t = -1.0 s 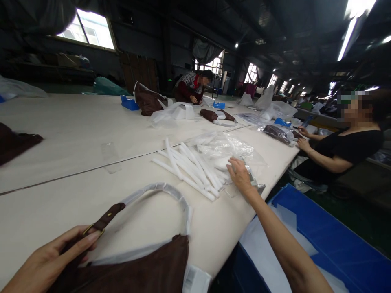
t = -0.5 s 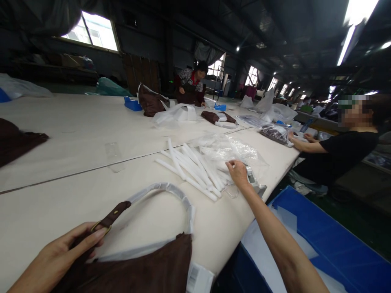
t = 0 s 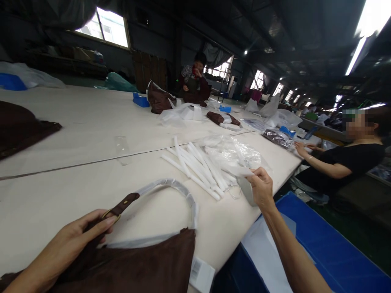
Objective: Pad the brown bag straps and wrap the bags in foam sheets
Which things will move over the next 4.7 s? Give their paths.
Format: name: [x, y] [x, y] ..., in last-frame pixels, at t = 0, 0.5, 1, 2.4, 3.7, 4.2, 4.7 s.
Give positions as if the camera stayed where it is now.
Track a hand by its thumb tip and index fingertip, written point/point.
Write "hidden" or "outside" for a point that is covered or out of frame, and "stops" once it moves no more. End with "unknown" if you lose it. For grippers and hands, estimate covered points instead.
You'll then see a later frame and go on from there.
brown handbag: [131, 267] outside outside outside outside outside outside
small white foam sheet: [245, 184] [157, 232] [125, 248] [111, 234] [105, 224] [107, 235] [112, 236]
left hand: [119, 219]/[110, 227] [95, 225]/[95, 231] [95, 225]/[95, 232] [99, 228]/[97, 235] [111, 235]/[114, 238] [107, 239]/[99, 237] [100, 229]/[100, 241]
right hand: [250, 177]/[255, 181] [147, 206]/[154, 197] [124, 244]/[138, 235] [127, 234]/[125, 214] [113, 232]/[122, 211] [118, 226]/[112, 230] [118, 227]/[114, 232]

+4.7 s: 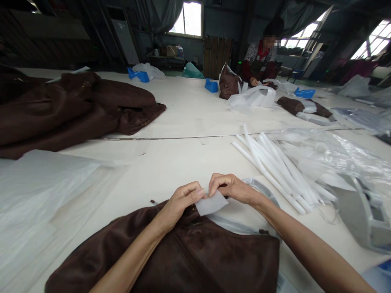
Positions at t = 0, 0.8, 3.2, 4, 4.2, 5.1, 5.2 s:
brown handbag: [180, 256] [180, 264] [216, 251] [183, 265] [185, 259] [190, 254] [190, 254]
small white foam sheet: [211, 203] [207, 195] [217, 190] [212, 195] [212, 193] [209, 190] [208, 190]
left hand: [204, 194]/[201, 201] [208, 192]/[202, 194] [221, 190]/[211, 190] [212, 190]/[208, 196] [211, 190]/[208, 194] [209, 189]/[207, 187] [209, 190]/[206, 187]
right hand: [213, 196]/[212, 200] [217, 199]/[219, 205] outside [218, 198]/[226, 206] [216, 196]/[225, 204] [210, 193]/[214, 193] [210, 193]/[212, 191]

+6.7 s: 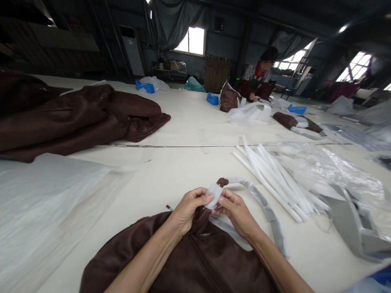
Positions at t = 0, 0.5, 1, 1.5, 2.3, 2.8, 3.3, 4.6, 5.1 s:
brown handbag: [186, 260] [190, 251] [191, 248] [190, 263] [196, 267] [188, 268] [188, 237] [167, 181] [197, 223]
small white foam sheet: [214, 195] [215, 195] [213, 196] [207, 190] [206, 188] [201, 184] hidden hidden [168, 160]
left hand: [216, 196]/[213, 198] [216, 194]/[215, 199] [211, 188]/[212, 198] [212, 192]/[208, 195] [212, 187]/[210, 190] [211, 199]/[205, 193] unknown
right hand: [219, 197]/[216, 200] [215, 197]/[217, 204] [215, 194]/[218, 203] [211, 213]/[207, 217] [298, 250]/[290, 244] [269, 237]/[268, 227] [250, 174]/[248, 173] [216, 170]/[213, 169] [247, 242]/[235, 238]

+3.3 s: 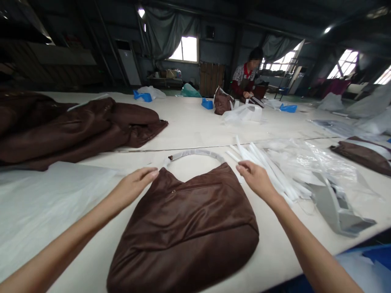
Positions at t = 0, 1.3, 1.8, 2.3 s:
brown handbag: [186, 224] [170, 176] [194, 212] [189, 217]
right hand: [237, 167]/[237, 167] [209, 166]/[206, 166] [236, 224]/[227, 224] [248, 251]/[248, 223]

